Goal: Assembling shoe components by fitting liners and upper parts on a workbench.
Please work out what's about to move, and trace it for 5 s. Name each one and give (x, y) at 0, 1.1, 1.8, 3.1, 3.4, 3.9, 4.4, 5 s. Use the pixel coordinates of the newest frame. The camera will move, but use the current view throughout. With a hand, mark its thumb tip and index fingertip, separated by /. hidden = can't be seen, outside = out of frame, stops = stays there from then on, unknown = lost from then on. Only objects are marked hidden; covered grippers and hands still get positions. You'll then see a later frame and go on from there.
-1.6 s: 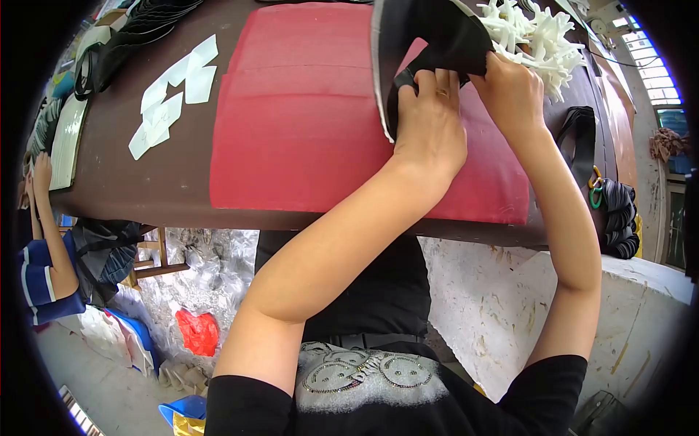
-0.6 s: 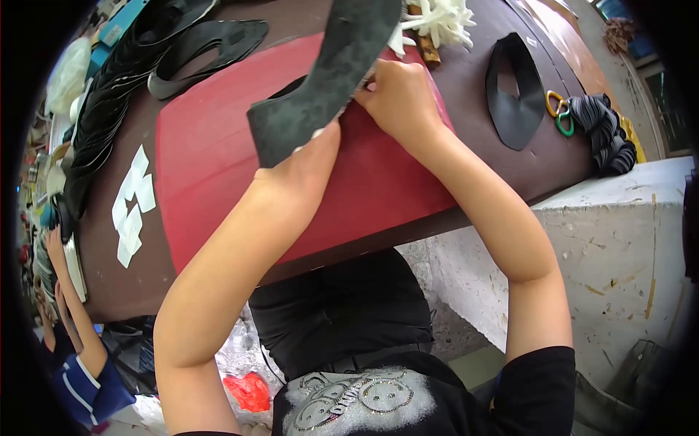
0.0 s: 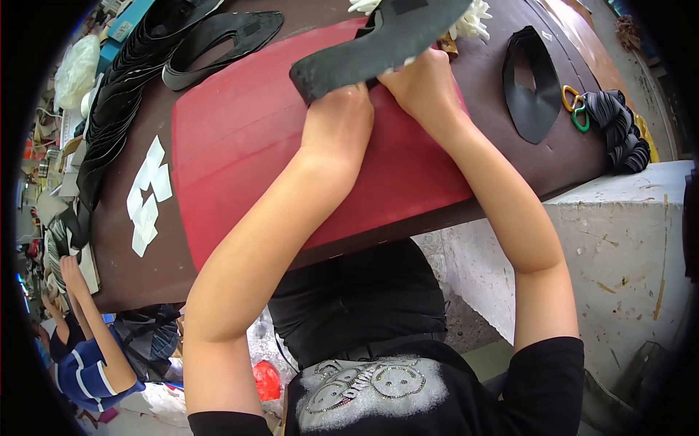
black lined shoe upper with white edge: (377, 49) (194, 231) (188, 222) (213, 215) (211, 207) (210, 202) (206, 186) (175, 189)
left hand: (347, 92)/(344, 85) (191, 268)/(176, 247) (192, 259)/(180, 240) (234, 271)/(212, 238) (232, 279)/(213, 244) (224, 277)/(208, 242) (215, 261)/(212, 237) (160, 254)/(152, 228)
right hand: (381, 67)/(397, 71) (235, 242)/(214, 231) (211, 215)/(192, 208) (223, 219)/(231, 197) (209, 209)/(228, 182) (249, 230)/(233, 196) (240, 246)/(232, 190) (216, 242)/(193, 201)

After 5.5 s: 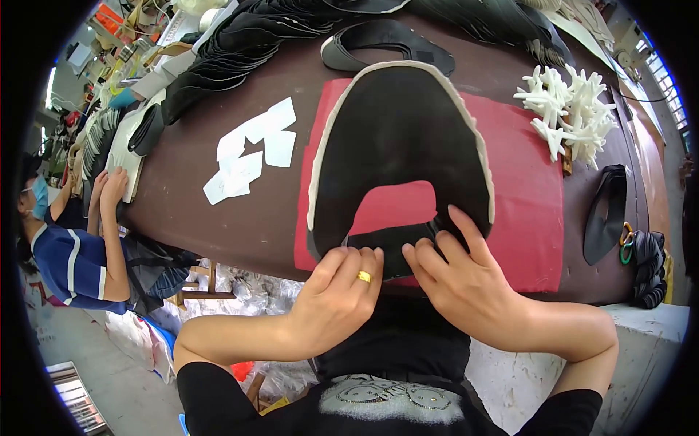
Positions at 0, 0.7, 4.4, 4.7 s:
black lined shoe upper with white edge: (400, 163) outside outside outside
white heel reinforcement piece: hidden hidden (564, 296) (542, 277)
left hand: (365, 268)/(365, 252) outside (436, 309)/(458, 233) (440, 327)/(478, 259)
right hand: (438, 265)/(427, 246) (454, 199)/(452, 187) (516, 350)/(562, 316) (499, 331)/(561, 293)

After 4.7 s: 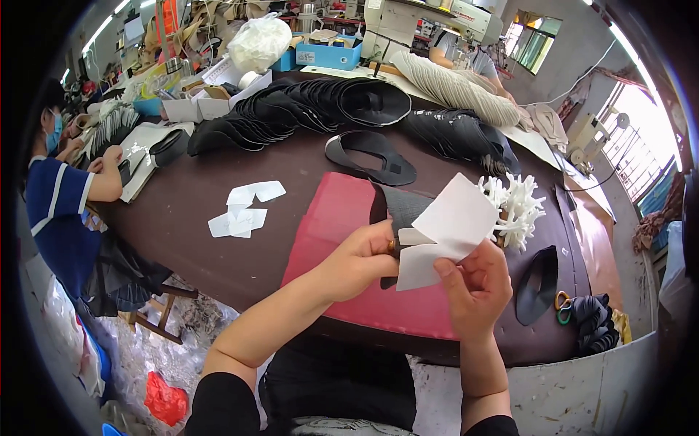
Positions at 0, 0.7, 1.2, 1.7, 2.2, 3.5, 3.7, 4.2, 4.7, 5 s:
black shoe upper with white toe: (402, 213) (392, 211) (381, 210) (372, 212) (332, 218) (360, 229) (350, 240) (360, 280) (384, 272) (419, 227)
white heel reinforcement piece: (448, 231) (434, 221) (417, 270) (371, 260) (348, 273) (353, 264) (369, 283) (383, 257) (394, 235) (400, 224)
left hand: (404, 271)/(421, 238) (414, 249)/(417, 246) (417, 272)/(411, 277) (373, 260)/(376, 256) (338, 249)/(344, 226) (308, 271)/(326, 261) (368, 323)/(399, 334) (381, 256)/(381, 240) (395, 255)/(392, 238) (394, 249)/(404, 241)
right hand: (435, 267)/(458, 237) (462, 237)/(479, 211) (420, 244)/(420, 229) (402, 254)/(403, 248) (374, 268)/(379, 269) (388, 252)/(384, 249) (405, 250)/(398, 244) (415, 262)/(414, 256) (436, 244)/(426, 246) (494, 216)/(499, 212)

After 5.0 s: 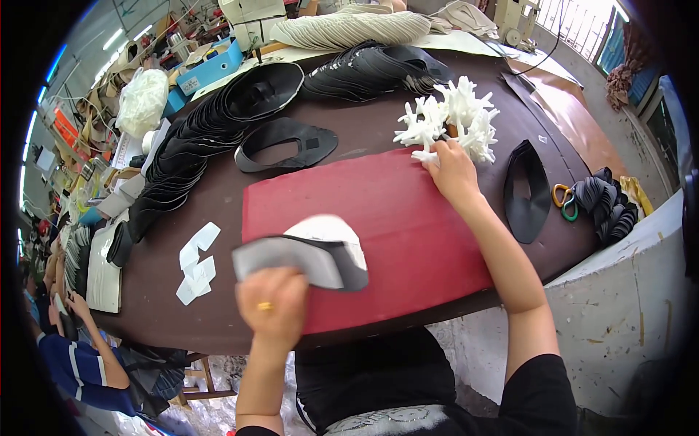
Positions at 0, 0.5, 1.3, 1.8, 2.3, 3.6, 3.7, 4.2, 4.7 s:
black shoe upper with white toe: (315, 249) (316, 254) (322, 259) (344, 244) (347, 246) (331, 261) (325, 262) (295, 255) (331, 263)
white heel reinforcement piece: (289, 259) (310, 294) (327, 295) (355, 278) (351, 297) (344, 289) (341, 289) (297, 284) (307, 246)
white foam strip: hidden hidden (435, 184) (335, 300) (333, 281) (325, 277) (323, 279) hidden hidden
left hand: (299, 287)/(299, 279) (314, 313)/(319, 312) (287, 298)/(293, 279) (307, 297)/(323, 272) (313, 297)/(329, 273) (312, 301)/(305, 284) (309, 301)/(303, 284) (311, 302)/(303, 273) (317, 201)/(324, 169)
right hand: (427, 163)/(431, 156) (428, 165)/(432, 167) (438, 187)/(438, 186) (359, 297)/(341, 285) (351, 280)/(345, 270) (353, 273)/(346, 260) (350, 272)/(342, 261) (326, 283)/(322, 267) (427, 260)/(427, 259)

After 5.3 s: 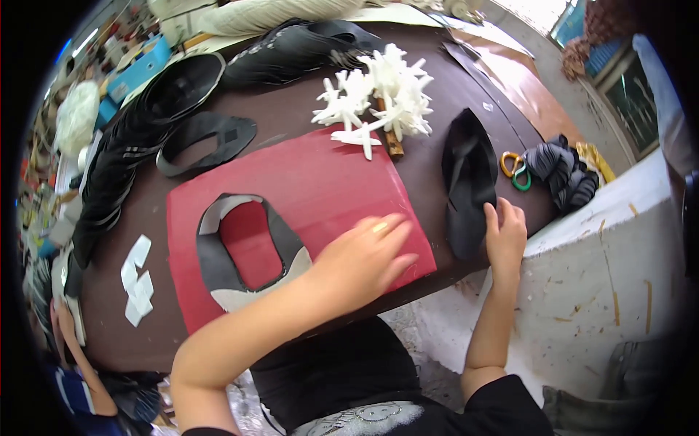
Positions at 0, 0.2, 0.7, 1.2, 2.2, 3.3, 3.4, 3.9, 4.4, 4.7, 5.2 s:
black shoe upper with white toe: (253, 249) (253, 249) (253, 249) (253, 249) (230, 285) (254, 268) (252, 265) (259, 233) (272, 218) (293, 180) (296, 164)
black shoe liner: (469, 183) (459, 196) (256, 297) (260, 303) (267, 290) (267, 272) (270, 268) (267, 241) (274, 220) (293, 185) (300, 174)
left hand: (407, 258)/(407, 228) (432, 205)/(421, 201) (216, 314)/(204, 293) (228, 325)/(213, 312) (295, 345)/(282, 318) (289, 321)/(283, 294) (289, 321)/(282, 296) (297, 278)/(286, 261) (299, 265)/(288, 242) (306, 253)/(289, 230) (308, 228)/(299, 215)
right hand: (478, 218)/(484, 213) (480, 208)/(488, 208) (285, 288)/(274, 262) (284, 298)/(279, 281) (286, 271)/(279, 258) (302, 221)/(279, 211) (310, 226)/(289, 213) (305, 215)/(293, 211) (301, 216)/(294, 205) (315, 202)/(319, 190) (305, 202)/(320, 193)

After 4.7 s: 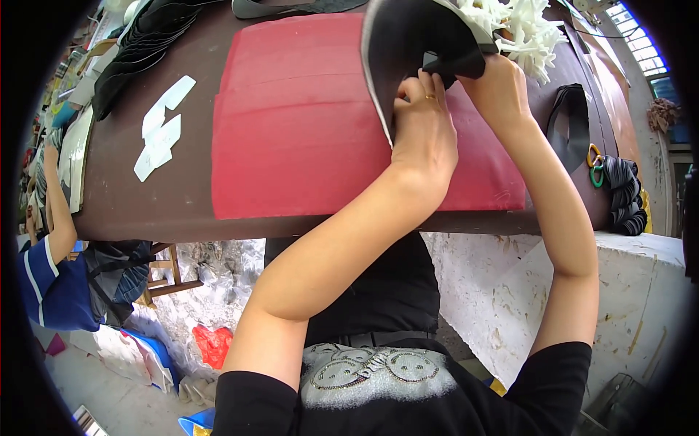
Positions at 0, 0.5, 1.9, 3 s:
black shoe upper with white toe: (410, 49) (420, 34) (475, 35) (280, 157)
black shoe liner: (426, 46) (439, 39) (496, 51) (266, 177)
left hand: (430, 115)/(419, 82) (442, 91)/(434, 74) (465, 76)/(461, 76) (233, 228)/(237, 196)
right hand: (459, 68)/(468, 59) (454, 61)/(471, 61) (490, 80)/(504, 88) (311, 230)/(278, 177)

